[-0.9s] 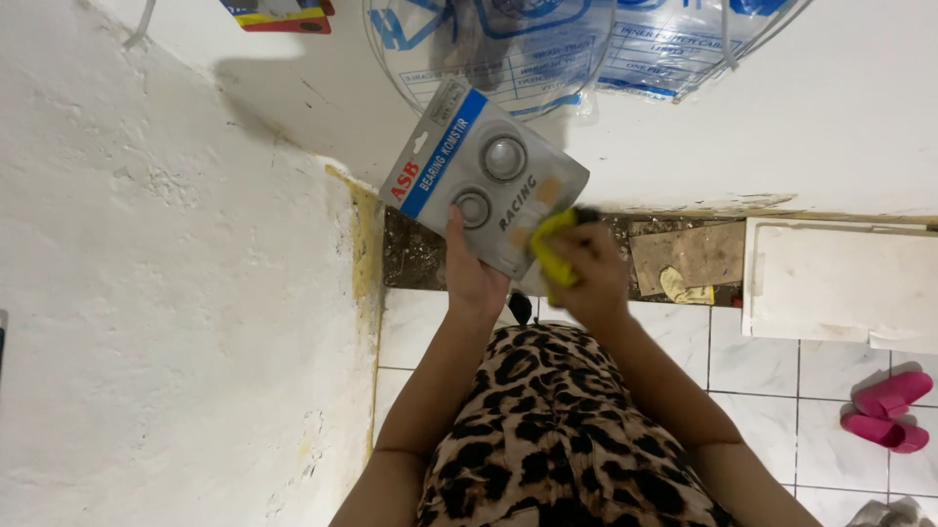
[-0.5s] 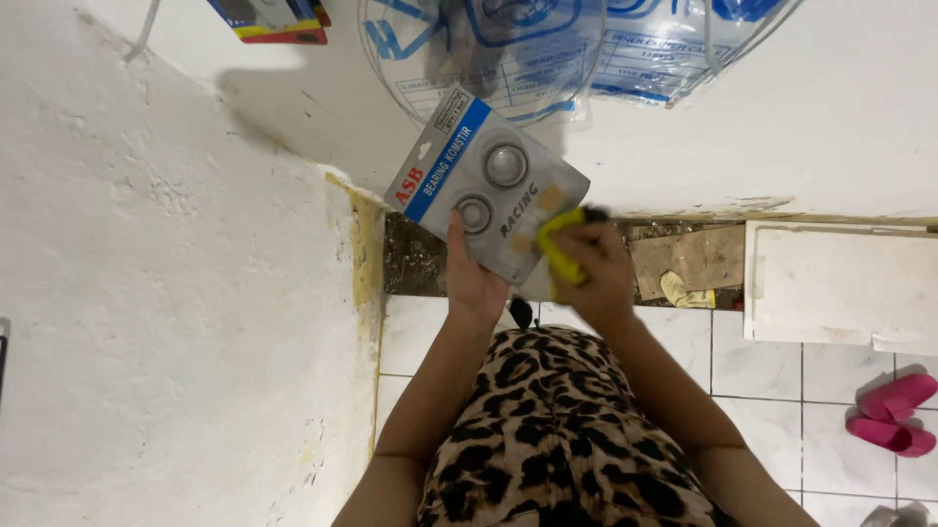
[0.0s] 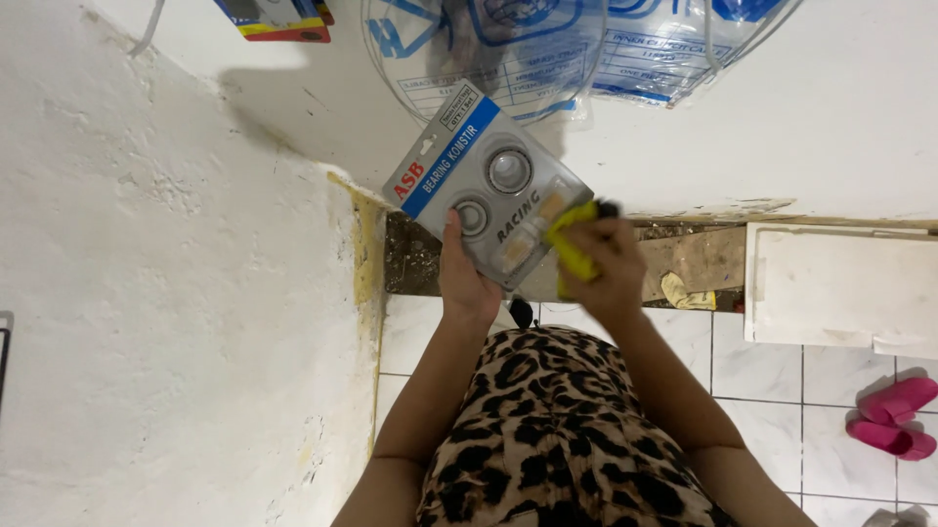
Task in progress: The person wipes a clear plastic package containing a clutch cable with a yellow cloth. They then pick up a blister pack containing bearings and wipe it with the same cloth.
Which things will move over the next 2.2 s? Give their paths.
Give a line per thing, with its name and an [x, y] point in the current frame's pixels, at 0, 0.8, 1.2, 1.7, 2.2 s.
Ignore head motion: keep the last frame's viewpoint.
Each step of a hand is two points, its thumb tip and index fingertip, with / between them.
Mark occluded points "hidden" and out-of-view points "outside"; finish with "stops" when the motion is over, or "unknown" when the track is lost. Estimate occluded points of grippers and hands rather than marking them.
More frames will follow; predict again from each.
ASB bearing blister pack: [488, 186] [472, 184] [466, 172] [486, 191] [495, 186]
yellow cloth with black edge: [573, 239] [592, 220] [589, 219] [592, 212] [526, 257]
left hand: [446, 210]/[470, 197] [440, 220]/[462, 214] [434, 213]/[454, 204] [464, 212]/[465, 212] [480, 225]/[483, 215]
right hand: [561, 246]/[565, 231] [577, 220]/[579, 209] [573, 221]/[577, 208] [577, 204]/[576, 196] [519, 267]/[516, 252]

